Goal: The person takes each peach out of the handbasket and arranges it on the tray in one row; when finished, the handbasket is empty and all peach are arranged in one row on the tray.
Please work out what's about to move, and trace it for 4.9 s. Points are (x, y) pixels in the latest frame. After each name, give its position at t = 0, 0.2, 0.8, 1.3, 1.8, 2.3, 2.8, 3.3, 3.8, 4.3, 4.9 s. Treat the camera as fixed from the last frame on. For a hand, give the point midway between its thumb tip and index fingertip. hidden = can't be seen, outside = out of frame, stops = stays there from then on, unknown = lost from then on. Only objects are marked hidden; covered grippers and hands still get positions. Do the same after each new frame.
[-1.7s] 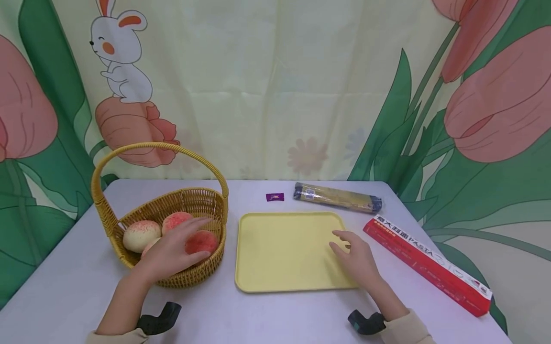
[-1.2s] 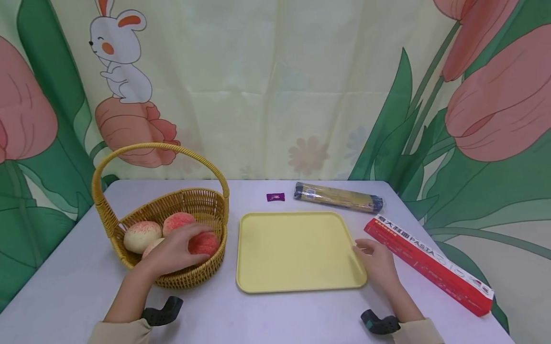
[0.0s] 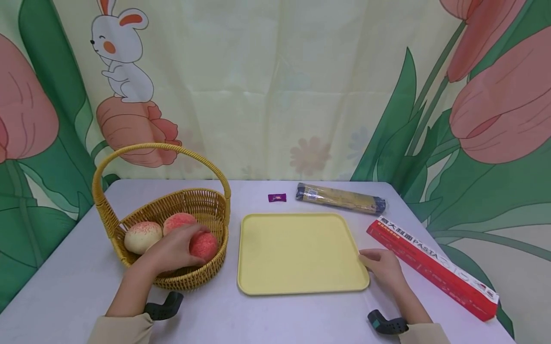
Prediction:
pink peach: (203, 246) (203, 245) (205, 236) (230, 225) (293, 237) (321, 245) (324, 241) (323, 239) (333, 236) (341, 237) (345, 238)
left hand: (210, 248) (210, 249) (213, 237) (235, 228) (299, 238) (329, 245) (331, 241) (328, 239) (339, 236) (348, 236) (347, 231)

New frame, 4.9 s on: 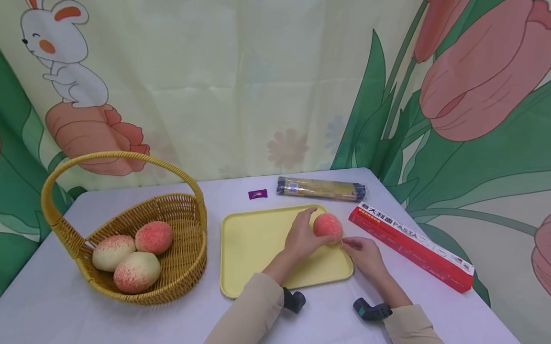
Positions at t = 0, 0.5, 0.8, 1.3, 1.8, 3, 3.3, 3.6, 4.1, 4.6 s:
pink peach: (154, 238) (154, 238) (154, 238) (154, 238) (154, 238) (157, 237) (159, 236) (159, 235) (163, 231) (177, 230)
left hand: (329, 223) (290, 216) (277, 222) (226, 220) (193, 216) (167, 232) (167, 238) (166, 238) (172, 231) (185, 231)

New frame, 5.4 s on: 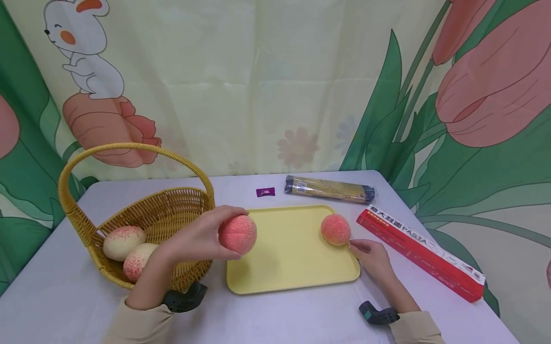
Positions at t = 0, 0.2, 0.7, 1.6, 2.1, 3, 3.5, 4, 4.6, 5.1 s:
pink peach: (238, 234) (251, 233) (280, 227) (304, 232) (303, 232) (309, 236) stops
left hand: (248, 236) (260, 235) (289, 229) (311, 230) (311, 231) (313, 232) (278, 225) (228, 233) (171, 241) (154, 251)

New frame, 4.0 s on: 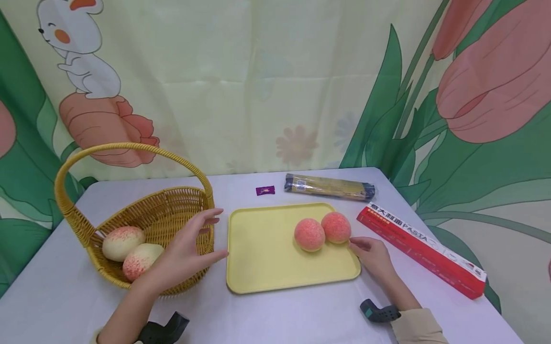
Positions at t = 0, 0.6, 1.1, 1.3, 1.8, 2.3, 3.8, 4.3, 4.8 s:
cream and pink speckled peach: (143, 263) (143, 263) (143, 263) (145, 263) (148, 262) (161, 250) (165, 243) (181, 236) (228, 256)
left hand: (227, 233) (169, 241) (153, 251) (146, 256) (147, 258) (169, 246) (175, 241) (191, 239) (237, 259)

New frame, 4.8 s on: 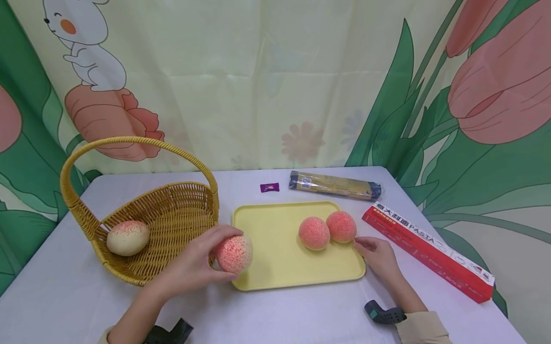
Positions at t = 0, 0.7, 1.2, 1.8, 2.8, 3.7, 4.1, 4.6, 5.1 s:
cream and pink speckled peach: (233, 254) (245, 268) (249, 263) (266, 248) (286, 237) stops
left hand: (242, 257) (255, 270) (257, 263) (273, 249) (293, 237) (240, 229) (193, 212) (153, 204) (143, 216)

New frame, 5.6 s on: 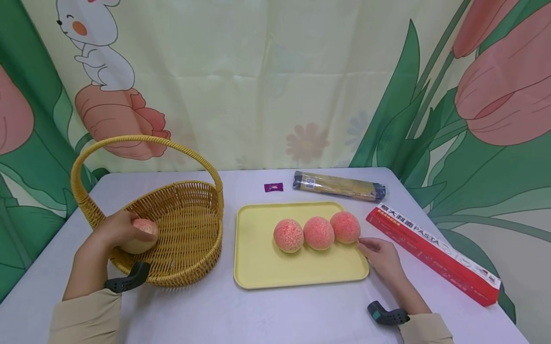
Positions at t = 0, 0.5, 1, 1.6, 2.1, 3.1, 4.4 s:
cream and pink speckled peach: (138, 236) (140, 237) (159, 222) (187, 211) (234, 220) (260, 235) (256, 237)
left hand: (148, 230) (151, 234) (164, 214) (188, 208) (237, 218) (266, 232) (261, 234)

